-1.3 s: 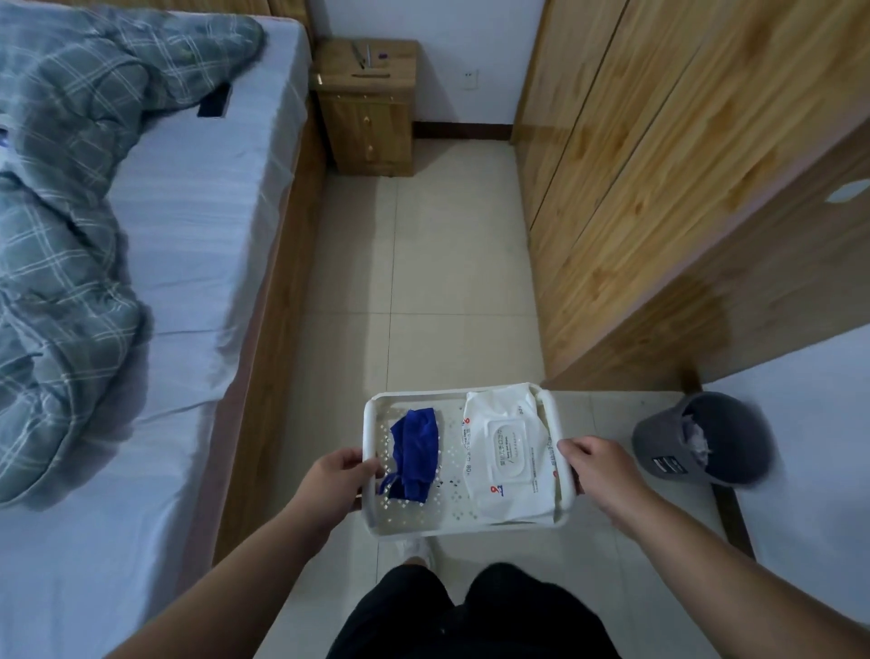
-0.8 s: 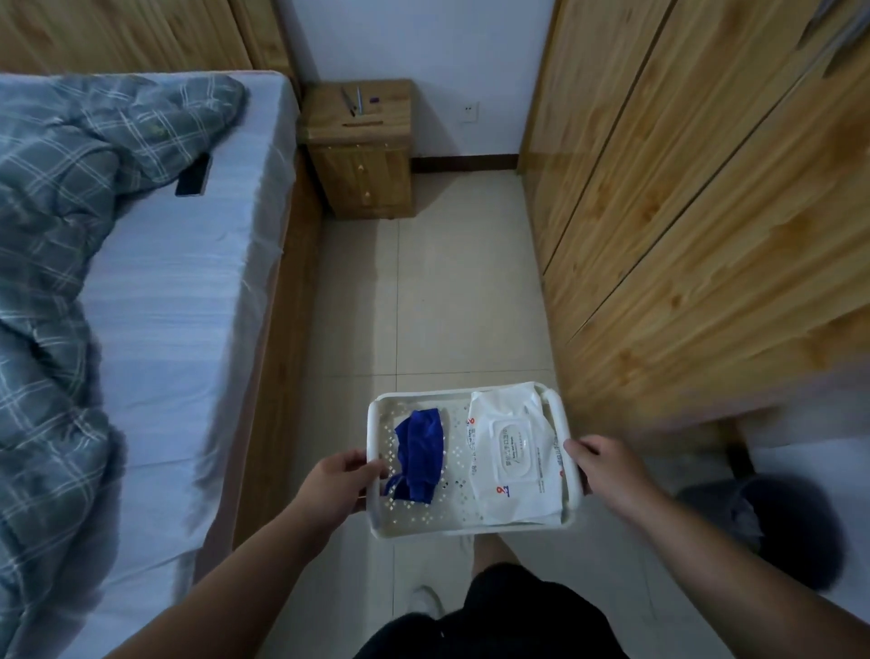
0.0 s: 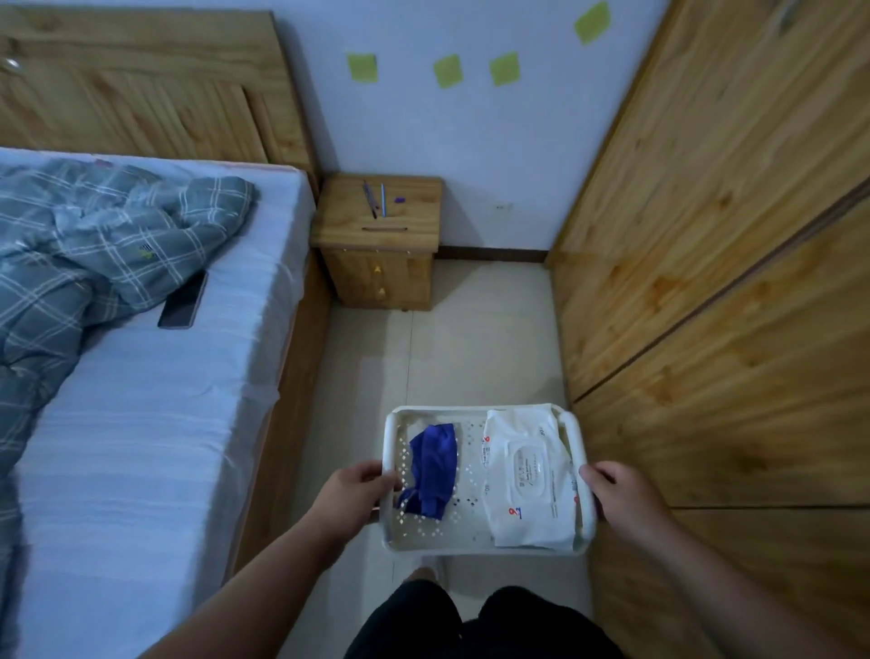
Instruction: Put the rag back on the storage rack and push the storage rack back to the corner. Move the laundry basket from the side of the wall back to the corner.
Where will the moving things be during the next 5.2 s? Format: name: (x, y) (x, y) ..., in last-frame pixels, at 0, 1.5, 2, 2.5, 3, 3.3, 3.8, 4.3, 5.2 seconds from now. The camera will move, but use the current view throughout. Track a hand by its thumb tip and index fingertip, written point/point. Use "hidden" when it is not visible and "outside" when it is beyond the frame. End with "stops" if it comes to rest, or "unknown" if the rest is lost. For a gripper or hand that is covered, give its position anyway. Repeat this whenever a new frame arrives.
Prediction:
white wheeled storage rack: (487, 480) (527, 205) (553, 217) (558, 247) (573, 263) (568, 261) (562, 261) (562, 261) hidden
left hand: (395, 474)/(400, 476) (479, 162)/(482, 165) (534, 156)/(537, 158) (558, 191)/(557, 192) (579, 210)/(575, 214) (574, 209)/(569, 215) (581, 173)/(577, 177) (538, 238)/(528, 239) (540, 430)/(534, 428)
right hand: (583, 470)/(581, 490) (590, 195)/(581, 200) (599, 233)/(586, 236) (585, 274)/(578, 271) (588, 291)/(581, 287) (583, 287)/(578, 283) (555, 271)/(545, 268) (413, 319)/(403, 312) (310, 598)/(315, 577)

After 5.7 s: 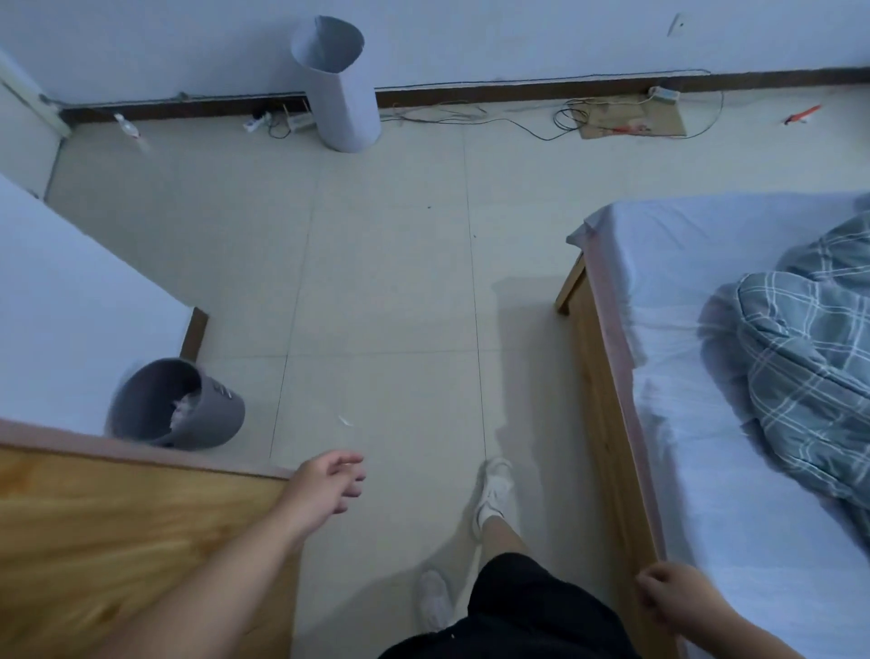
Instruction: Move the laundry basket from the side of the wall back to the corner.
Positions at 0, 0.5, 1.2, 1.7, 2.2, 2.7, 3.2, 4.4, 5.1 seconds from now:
grey felt laundry basket: (337, 86) (337, 86) (337, 86) (337, 86) (337, 86) (337, 86) (337, 86) (342, 92) (305, 14)
left hand: (356, 467)/(363, 462) (351, 373)/(355, 371) (352, 141)/(358, 140) (354, 91)/(358, 93) (318, 43)/(322, 45) outside outside (297, 57)/(301, 60) outside
right hand: (643, 588)/(647, 613) (555, 274)/(557, 286) (522, 188)/(523, 195) (480, 61)/(479, 68) (443, 20)/(441, 26) (440, 10)/(441, 13) outside (360, 36)/(358, 37) outside

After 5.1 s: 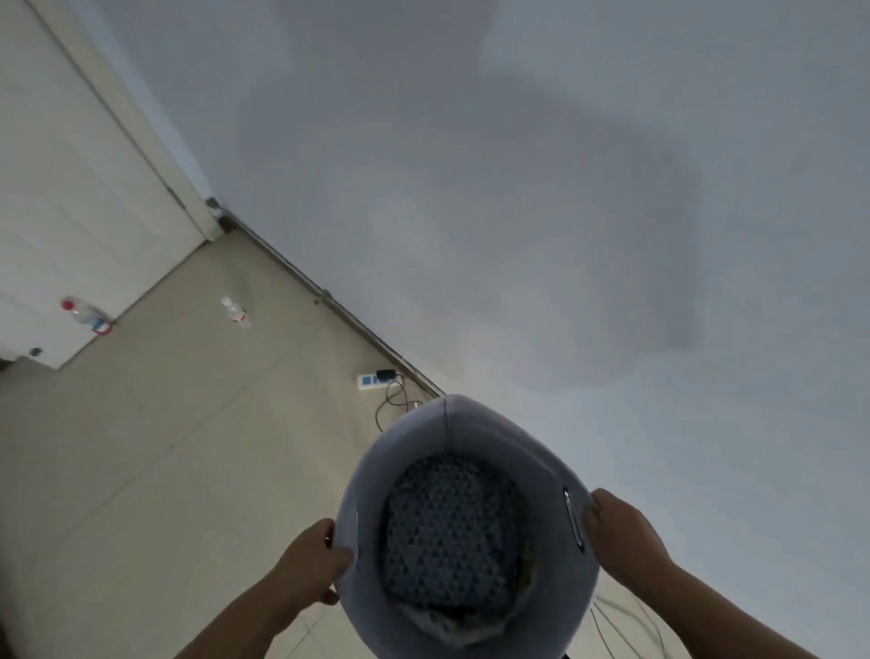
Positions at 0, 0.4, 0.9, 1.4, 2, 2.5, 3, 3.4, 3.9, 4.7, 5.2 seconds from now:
grey felt laundry basket: (464, 533) (416, 544) outside outside outside outside hidden hidden hidden hidden hidden
left hand: (346, 565)/(348, 558) outside/(286, 637) outside outside outside unknown
right hand: (593, 508)/(593, 528) (523, 457)/(528, 475) (360, 525)/(375, 529) outside outside outside unknown

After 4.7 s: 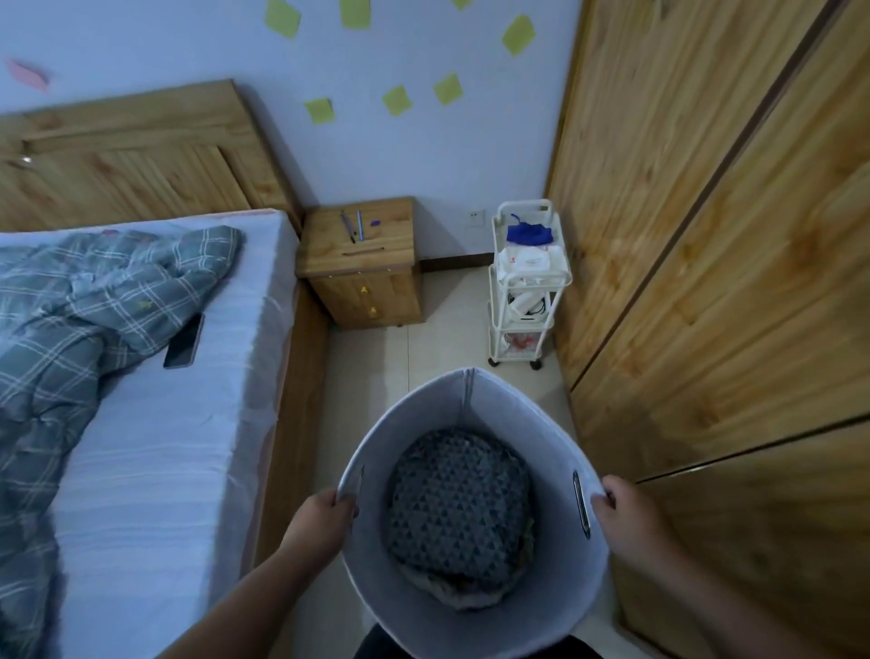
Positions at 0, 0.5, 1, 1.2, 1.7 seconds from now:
grey felt laundry basket: (472, 516) (490, 378) (515, 349) (527, 358) (530, 368)
left hand: (348, 500)/(353, 526) (406, 347)/(399, 369) (453, 315)/(454, 326) (470, 320)/(468, 332) (481, 337)/(480, 347)
right hand: (600, 503)/(610, 516) (593, 395)/(597, 402) (607, 380)/(601, 383) (605, 389)/(598, 394) (591, 402)/(586, 410)

